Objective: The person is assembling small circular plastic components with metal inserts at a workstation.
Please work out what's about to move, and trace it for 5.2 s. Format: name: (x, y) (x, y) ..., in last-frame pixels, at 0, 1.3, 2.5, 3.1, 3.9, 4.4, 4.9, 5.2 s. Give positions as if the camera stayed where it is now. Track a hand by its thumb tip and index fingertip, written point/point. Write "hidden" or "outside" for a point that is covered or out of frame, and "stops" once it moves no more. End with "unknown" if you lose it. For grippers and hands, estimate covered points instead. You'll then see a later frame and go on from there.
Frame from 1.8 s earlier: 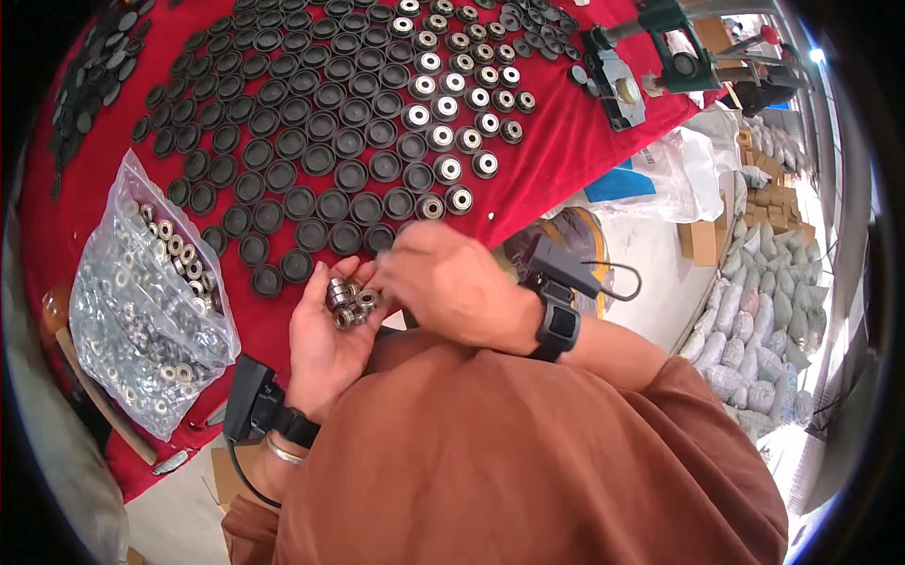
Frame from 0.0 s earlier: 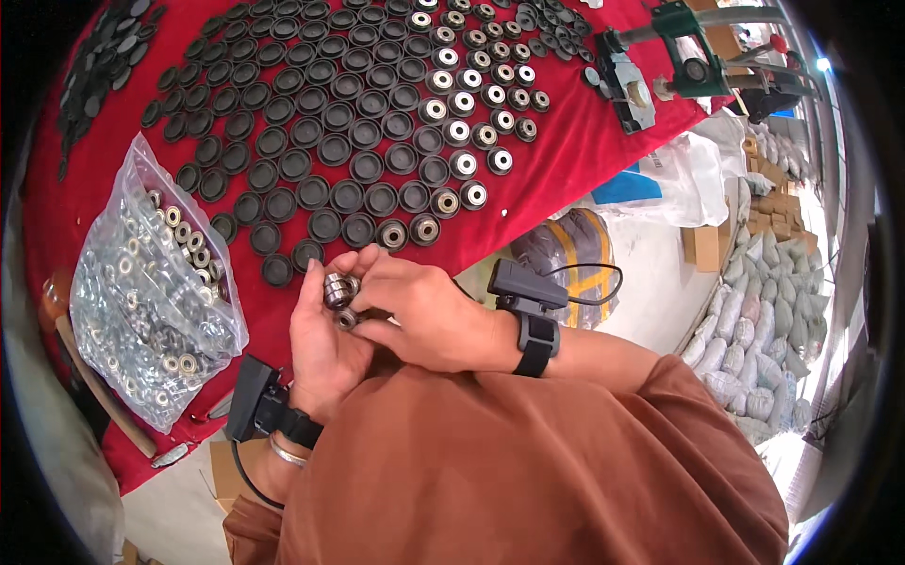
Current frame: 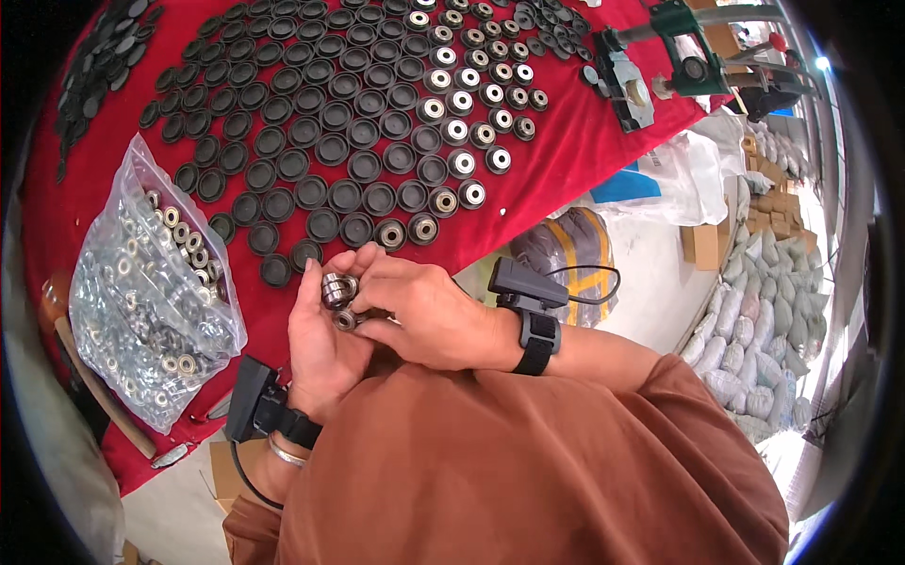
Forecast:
metal bearing: (356, 304) (407, 195) stops
metal bearing: (345, 319) (363, 300) (432, 170) stops
metal bearing: (335, 287) (343, 274) (350, 267) (385, 210) (431, 143) (410, 167) (388, 194) (395, 159)
metal bearing: hidden (360, 272) (367, 263) (377, 265) (390, 268) (376, 257) (371, 260) (365, 262)
metal bearing: hidden (346, 285) (351, 277) (367, 286) (388, 297) (378, 288) (372, 288) (368, 290)
left hand: (310, 260)/(350, 259) (319, 251)/(357, 244) (322, 244)/(363, 236) (338, 242)/(393, 232) (339, 241)/(400, 237) (321, 237)/(385, 223) (315, 234)/(384, 223) (313, 239)/(379, 228)
right hand: (367, 327)/(361, 309) (414, 212)/(413, 199) (434, 182)/(437, 164) (387, 280)/(386, 275) (437, 155)/(434, 143) (409, 179)/(411, 175) (410, 214)/(405, 201) (406, 169)/(397, 153)

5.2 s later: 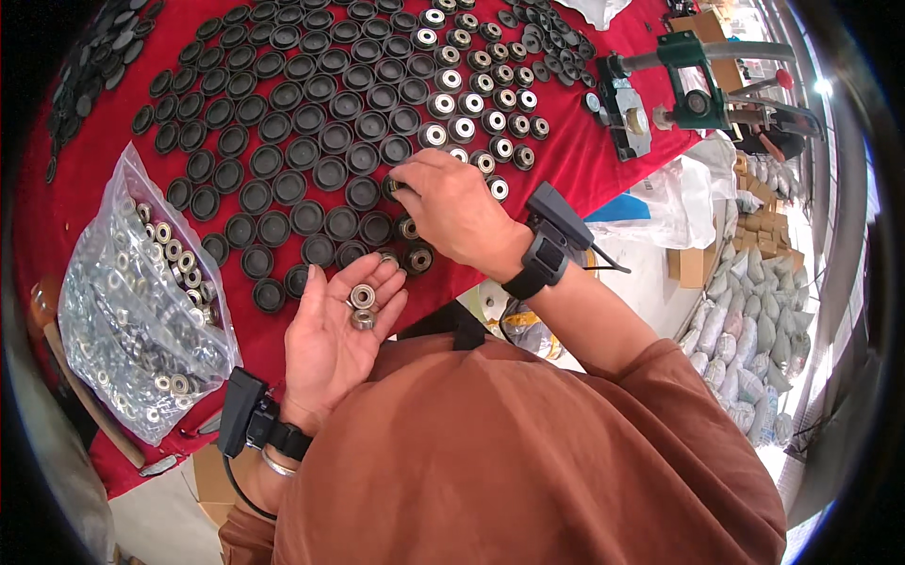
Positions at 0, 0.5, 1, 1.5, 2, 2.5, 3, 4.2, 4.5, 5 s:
metal bearing: (362, 295) (358, 296) (366, 327) (373, 227) stops
metal bearing: (362, 319) (360, 319) (373, 339) (355, 327) (351, 322) (346, 317) (360, 299) (353, 268) (352, 260) (353, 259)
left hand: (308, 265)/(375, 258) (299, 267)/(369, 253) (312, 281)/(391, 278) (304, 293)/(367, 284) unknown
right hand: (403, 196)/(395, 179) (403, 211)/(392, 192) (401, 344)/(377, 319) (383, 238)/(380, 217) (386, 238)/(381, 220) (365, 304)/(357, 283) (367, 304)/(363, 294) (362, 287)/(360, 278) (375, 285)/(374, 277) (393, 285)/(403, 277)

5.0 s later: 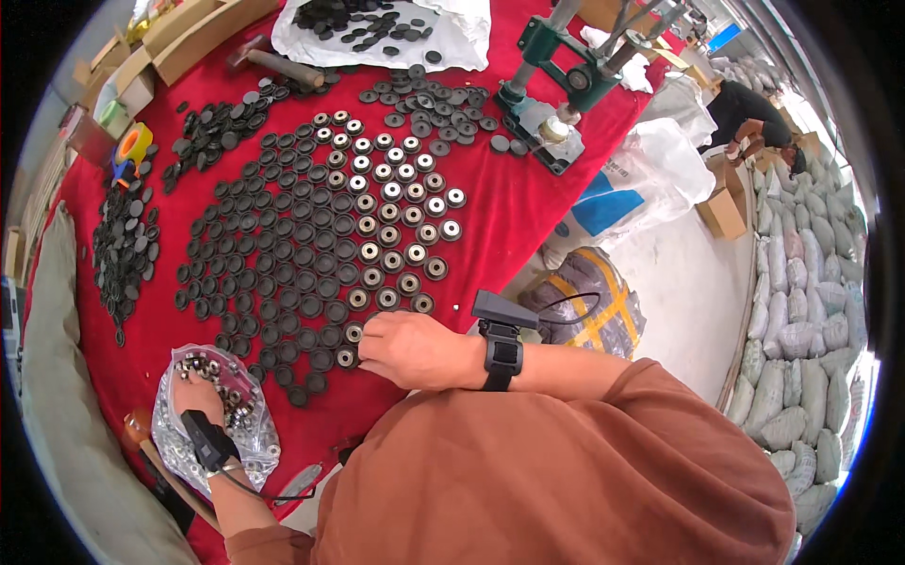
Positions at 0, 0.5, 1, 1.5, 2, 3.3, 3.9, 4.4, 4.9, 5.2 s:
handful of metal bearings: (195, 370) (225, 412) (327, 436) (348, 430) (329, 422) (331, 413) (330, 411) (337, 420) (328, 419) (328, 416)
metal bearing: hidden hidden (336, 409) (366, 408) (375, 357) (337, 310) stops
metal bearing: hidden hidden hidden hidden hidden hidden (322, 380) (331, 391) (331, 337) (330, 337)
left hand: (188, 370)/(179, 369) (202, 392)/(214, 385) (317, 394)/(335, 399) (342, 385)/(358, 388) (328, 383)/(345, 389) (324, 378)/(346, 383) (324, 378)/(340, 377) (337, 387)/(348, 401) (320, 385)/(347, 385) (312, 378)/(340, 384)
right hand: (369, 365)/(376, 358) (275, 384)/(277, 370) (336, 415)/(343, 397) (369, 415)/(366, 400) (377, 305)/(377, 296) (348, 316)/(341, 303) (341, 378)/(322, 370) (356, 397)/(333, 387) (345, 342)/(335, 331) (342, 344)/(335, 333)

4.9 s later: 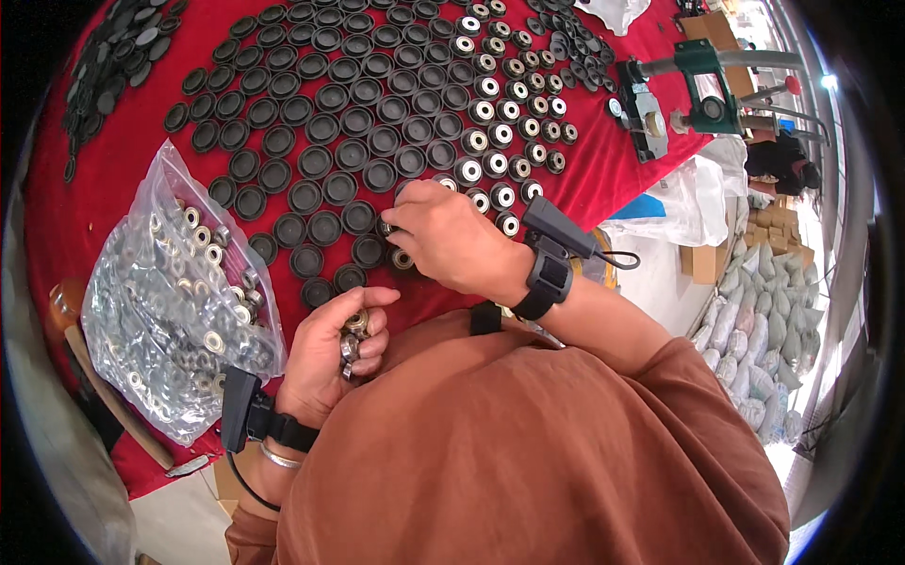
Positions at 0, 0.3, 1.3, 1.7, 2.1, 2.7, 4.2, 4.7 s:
handful of metal bearings: (352, 338) (351, 333) (344, 356) (347, 357) (349, 362) (340, 360) stops
metal bearing: hidden (354, 313) (368, 252) stops
metal bearing: hidden hidden hidden (337, 331) (341, 335) (345, 281) stops
metal bearing: hidden hidden hidden hidden hidden (329, 342) (315, 293) (315, 293)
metal bearing: hidden hidden hidden hidden hidden hidden (316, 357) (298, 265)
left hand: (353, 289)/(389, 296) (342, 276)/(378, 292) (332, 301)/(361, 325) (317, 291)/(358, 310) (322, 297)/(358, 317) (300, 303)/(351, 324) (300, 309)/(331, 309) (311, 311)/(340, 325)
right hand: (398, 239)/(390, 220) (395, 240)/(390, 223) (377, 262)/(371, 241) (353, 335)/(344, 317) (360, 345)/(356, 326) (354, 295)/(358, 290) (352, 368)/(341, 358) (321, 272)/(307, 260)

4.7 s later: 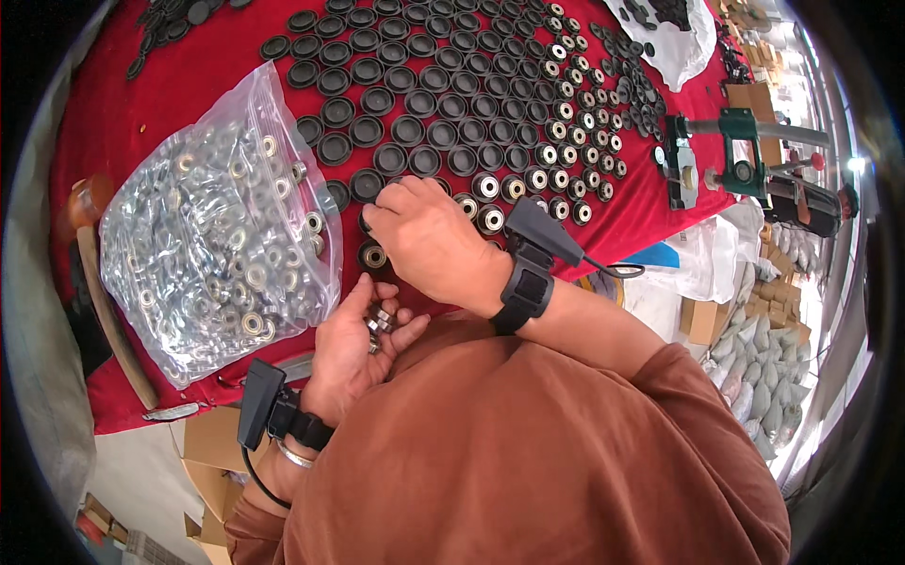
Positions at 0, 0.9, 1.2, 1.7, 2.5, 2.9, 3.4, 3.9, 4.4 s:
handful of metal bearings: (378, 323) (388, 315) (388, 318) (385, 308) (395, 311) hidden hidden hidden hidden
metal bearing: hidden (401, 216) (397, 189) stops
metal bearing: hidden (394, 304) (396, 302) (395, 290) (434, 194) stops
metal bearing: hidden hidden (386, 318) (385, 308) (400, 296) (400, 288) (358, 183) stops
metal bearing: hidden hidden (382, 340) (379, 332) (385, 334) (385, 329) (363, 331) (359, 323) (351, 320)
left hand: (363, 272)/(391, 291) (364, 261)/(414, 270) (370, 262)/(419, 276) (355, 252)/(413, 257) (368, 253)/(424, 263) (355, 251)/(416, 251) (317, 259)/(369, 257) (316, 256)/(363, 237) (293, 252)/(354, 229)
right hand: (386, 235)/(374, 220) (420, 243)/(418, 229) (420, 205)/(419, 196) (414, 260)/(403, 242) (441, 207)/(445, 193) (422, 310)/(413, 291) (370, 195)/(368, 178) (366, 237)/(365, 216) (372, 328)/(362, 316)

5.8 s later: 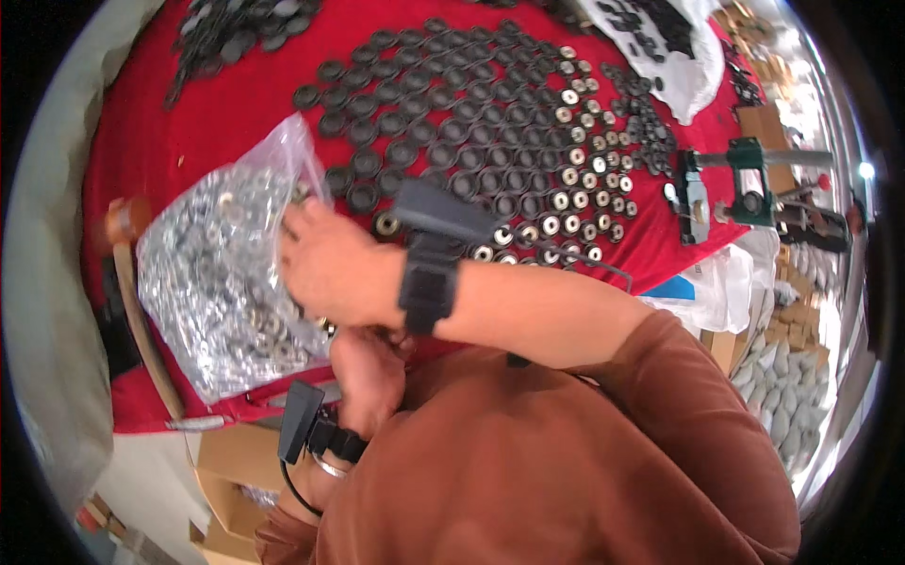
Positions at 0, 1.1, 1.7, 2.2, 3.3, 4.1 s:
handful of metal bearings: (298, 198) (274, 207) (407, 306) (447, 319) (440, 306) (451, 314)
left hand: (349, 309)/(371, 303) (352, 280)/(393, 278) (382, 265)/(411, 264) (429, 274)/(453, 285) (420, 259)/(455, 260) (438, 269)/(477, 274)
right hand: (316, 307)/(290, 271) (282, 250)/(286, 243) (443, 299)/(431, 277) (538, 216)/(539, 205) (533, 218)/(528, 209) (508, 261)/(499, 240)

